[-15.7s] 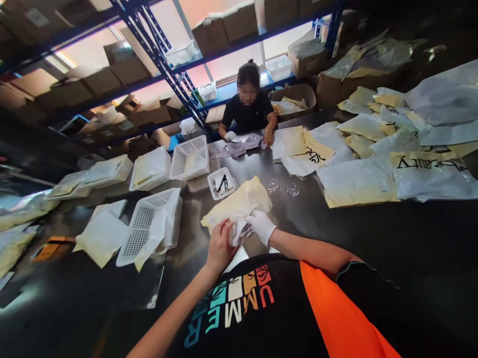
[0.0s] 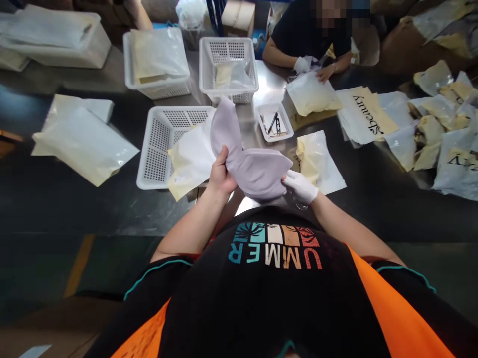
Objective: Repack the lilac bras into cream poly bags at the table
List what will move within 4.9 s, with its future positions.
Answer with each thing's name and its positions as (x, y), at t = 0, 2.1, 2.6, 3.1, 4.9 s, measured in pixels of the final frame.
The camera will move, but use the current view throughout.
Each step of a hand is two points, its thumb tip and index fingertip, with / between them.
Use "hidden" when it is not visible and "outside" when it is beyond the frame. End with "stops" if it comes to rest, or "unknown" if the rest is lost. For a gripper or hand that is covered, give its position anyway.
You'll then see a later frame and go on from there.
lilac bra: (245, 161) hidden (270, 180) (292, 165) (288, 183)

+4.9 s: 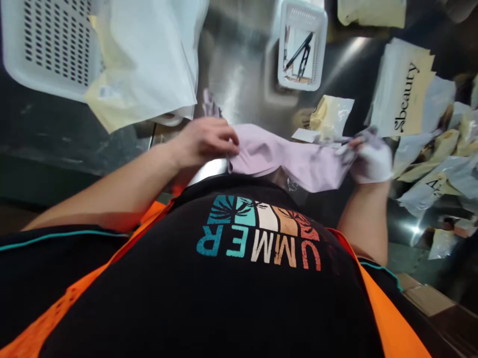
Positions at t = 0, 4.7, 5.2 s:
lilac bra: (288, 159) (267, 160) (262, 162)
left hand: (230, 154)/(233, 156) (165, 149)/(158, 149) (219, 141)/(210, 133)
right hand: (337, 150)/(342, 148) (364, 143)/(367, 145) (297, 158)/(298, 149)

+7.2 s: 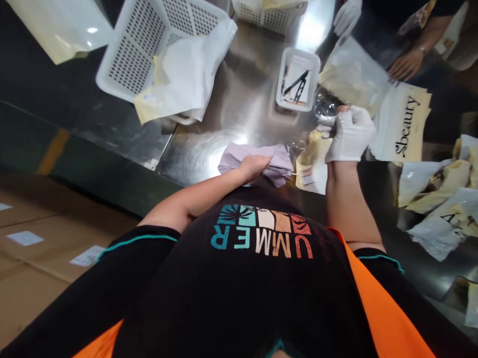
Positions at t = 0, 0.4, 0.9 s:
clear plastic bra straps: (324, 112) (314, 112) (264, 119)
left hand: (268, 167)/(266, 163) (266, 170)/(262, 170) (266, 171)/(261, 173)
right hand: (342, 102)/(334, 109) (333, 100)/(329, 106) (275, 107)/(268, 110)

